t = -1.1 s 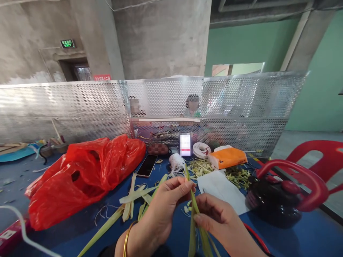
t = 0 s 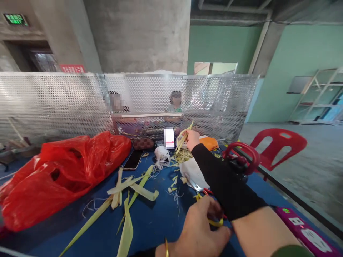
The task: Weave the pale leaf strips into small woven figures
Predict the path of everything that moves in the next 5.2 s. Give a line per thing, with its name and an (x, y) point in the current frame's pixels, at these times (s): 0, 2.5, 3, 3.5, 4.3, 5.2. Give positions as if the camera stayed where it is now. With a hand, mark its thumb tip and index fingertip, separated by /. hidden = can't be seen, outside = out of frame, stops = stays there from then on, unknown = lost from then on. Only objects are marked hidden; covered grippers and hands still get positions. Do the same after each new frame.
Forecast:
pale green leaf strip weaving piece: hidden (189, 127) (185, 155) (174, 194) (170, 193) (171, 203)

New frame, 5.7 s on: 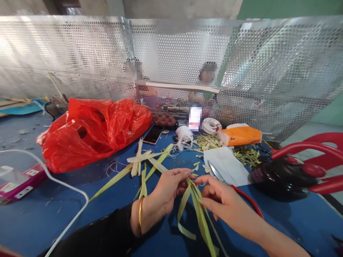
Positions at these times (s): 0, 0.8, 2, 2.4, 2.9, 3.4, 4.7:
pale green leaf strip weaving piece: (191, 186) (196, 193) (194, 183) (195, 184) (195, 183) (197, 183) (204, 189)
left hand: (191, 172)/(192, 173) (201, 185)/(203, 191) (196, 171)/(197, 174) (193, 168)/(192, 169) (193, 170)/(193, 170) (189, 171)/(198, 172) (215, 208)/(221, 207)
right hand: (199, 199)/(195, 185) (207, 174)/(204, 172) (211, 173)/(209, 176) (199, 189)/(203, 201) (201, 186)/(198, 194) (206, 196)/(195, 187) (201, 184)/(200, 191)

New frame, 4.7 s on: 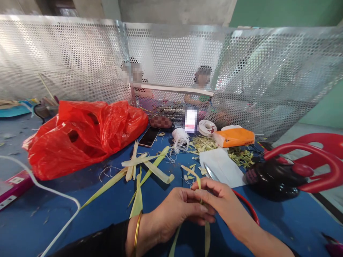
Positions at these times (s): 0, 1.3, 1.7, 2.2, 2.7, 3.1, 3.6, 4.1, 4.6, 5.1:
pale green leaf strip weaving piece: (200, 193) (188, 189) (190, 196) (190, 190) (190, 186) (188, 186) (200, 199) (200, 198) (200, 194) (194, 187)
left hand: (211, 212)/(216, 211) (191, 181)/(194, 179) (198, 191)/(198, 189) (192, 182)/(193, 182) (190, 178)/(191, 178) (190, 178)/(189, 177) (204, 202)/(207, 204) (200, 200)/(203, 199) (207, 201)/(206, 192) (198, 183)/(193, 181)
right hand: (196, 188)/(196, 194) (193, 216)/(181, 207) (193, 219)/(183, 218) (199, 181)/(201, 190) (195, 181)/(196, 192) (199, 193)/(193, 196) (200, 182)/(201, 192) (200, 183)/(201, 193) (199, 178)/(200, 185) (204, 205)/(203, 210)

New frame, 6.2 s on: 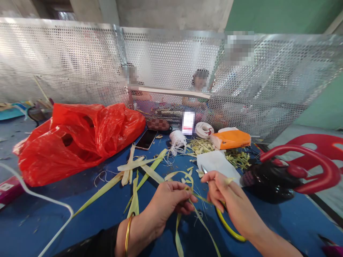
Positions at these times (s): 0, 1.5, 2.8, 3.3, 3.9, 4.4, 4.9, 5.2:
pale green leaf strip weaving piece: (190, 191) (192, 187) (192, 192) (193, 193) (192, 194) (198, 206) (204, 215) (207, 223)
left hand: (193, 191)/(192, 194) (198, 191)/(195, 191) (198, 195)/(194, 190) (198, 195)/(193, 189) (200, 200)/(194, 194) (200, 211)/(195, 182) (204, 225)/(207, 201) (213, 238)/(213, 230)
right hand: (216, 174)/(203, 187) (202, 192)/(208, 204) (204, 198)/(208, 207) (202, 201)/(206, 209) (201, 198)/(204, 208) (200, 196)/(198, 197) (202, 187)/(205, 197) (209, 175)/(211, 188)

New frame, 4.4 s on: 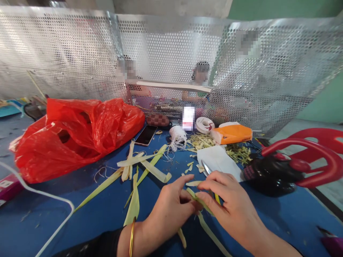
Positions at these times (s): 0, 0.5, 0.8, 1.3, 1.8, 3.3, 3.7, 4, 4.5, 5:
pale green leaf strip weaving piece: (197, 201) (203, 210) (206, 217) (206, 215) (195, 194) (199, 207) (200, 211) (200, 209) (200, 211) (201, 212)
left hand: (199, 206)/(194, 177) (204, 219)/(206, 195) (213, 232)/(213, 223) (216, 227)/(215, 222) (204, 199)/(199, 201) (201, 222)/(206, 217) (201, 225)/(206, 224) (202, 224)/(206, 221) (201, 226)/(206, 225) (201, 227)/(208, 226)
right hand: (200, 191)/(197, 192) (202, 182)/(204, 192) (209, 170)/(211, 183) (212, 164)/(210, 168) (201, 195)/(206, 201) (201, 174)/(206, 186) (193, 192)/(199, 200) (197, 182)/(203, 193) (196, 193)/(200, 201) (195, 186)/(194, 184)

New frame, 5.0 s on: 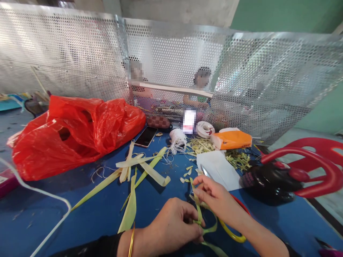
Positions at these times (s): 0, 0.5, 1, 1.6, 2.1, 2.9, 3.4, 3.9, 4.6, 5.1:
pale green leaf strip weaving piece: (200, 218) (200, 219) (199, 215) (199, 217) (200, 220) (200, 222) (200, 222) (200, 221) (199, 197) (196, 184)
left hand: (199, 234)/(206, 233) (201, 235)/(207, 233) (204, 227)/(206, 223) (199, 232)/(206, 229) (198, 233)/(204, 234) (198, 236)/(206, 235) (197, 238)/(207, 237) (198, 238)/(209, 237) (199, 194)/(199, 190) (198, 184)/(196, 185)
right hand: (194, 190)/(193, 188) (195, 192)/(198, 196) (214, 165)/(218, 176) (196, 196)/(194, 194) (196, 194)/(194, 194) (197, 186)/(200, 192) (195, 195)/(195, 199) (199, 181)/(202, 190) (216, 162)/(207, 161) (201, 172)/(206, 182)

